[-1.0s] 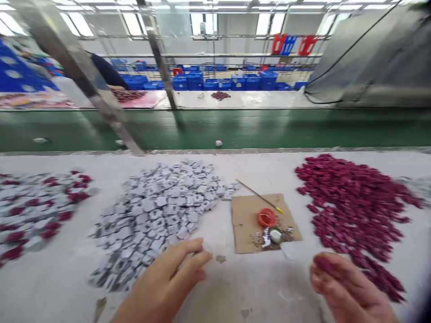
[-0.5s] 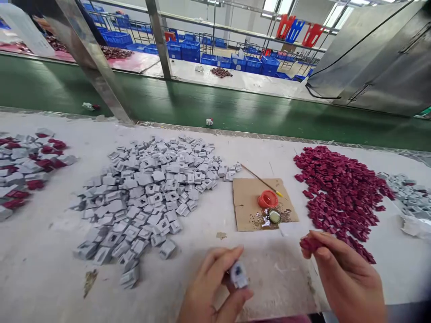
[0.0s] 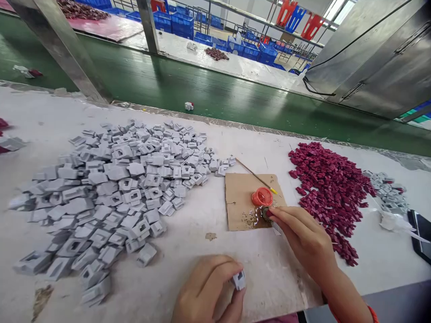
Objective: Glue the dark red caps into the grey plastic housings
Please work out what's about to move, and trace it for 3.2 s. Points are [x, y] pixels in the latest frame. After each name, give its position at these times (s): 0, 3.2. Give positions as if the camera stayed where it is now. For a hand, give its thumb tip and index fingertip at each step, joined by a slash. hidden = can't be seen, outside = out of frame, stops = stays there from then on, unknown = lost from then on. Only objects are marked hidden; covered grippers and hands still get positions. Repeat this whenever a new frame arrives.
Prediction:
right hand: [279, 217]/[269, 211] [285, 221]/[280, 216]

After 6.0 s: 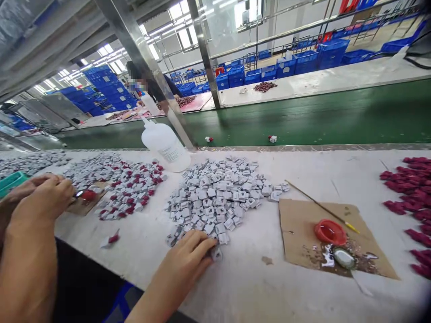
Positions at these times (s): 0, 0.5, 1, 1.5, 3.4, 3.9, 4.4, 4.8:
grey plastic housing: [216, 253] [231, 254] [263, 279] [310, 317] hidden hidden hidden hidden
dark red cap: hidden [414, 310] [340, 256] [329, 317] hidden hidden hidden hidden
grey plastic housing: hidden hidden hidden hidden hidden hidden [276, 306] [284, 319]
dark red cap: hidden hidden hidden hidden hidden outside [411, 298] [360, 262]
left hand: [205, 256]/[216, 246] [222, 265]/[233, 255] unknown

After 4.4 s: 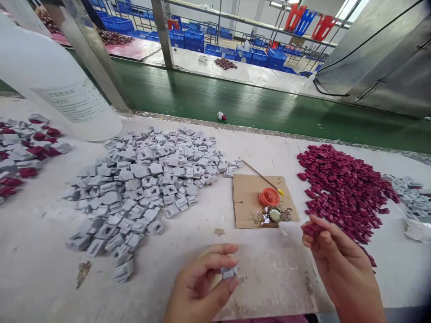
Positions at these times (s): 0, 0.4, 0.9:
grey plastic housing: [229, 271] [234, 279] hidden
dark red cap: [312, 230] [288, 214] [277, 213]
right hand: [319, 233]/[312, 221] [296, 225]/[293, 216] [285, 219]/[278, 214]

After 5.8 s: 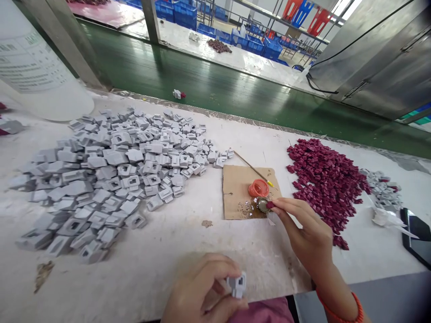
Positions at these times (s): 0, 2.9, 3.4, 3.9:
dark red cap: hidden hidden [269, 207] [278, 227]
left hand: [247, 299]/[245, 279] [174, 208]/[194, 196] unknown

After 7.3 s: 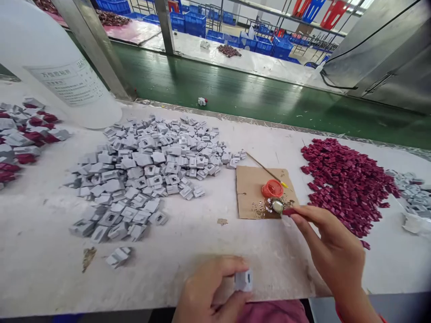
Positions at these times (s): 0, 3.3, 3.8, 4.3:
dark red cap: hidden [296, 212] [282, 205] [293, 230]
right hand: [293, 219]/[291, 211] [301, 219]/[299, 213] [288, 205]/[282, 204] [296, 236]/[299, 231]

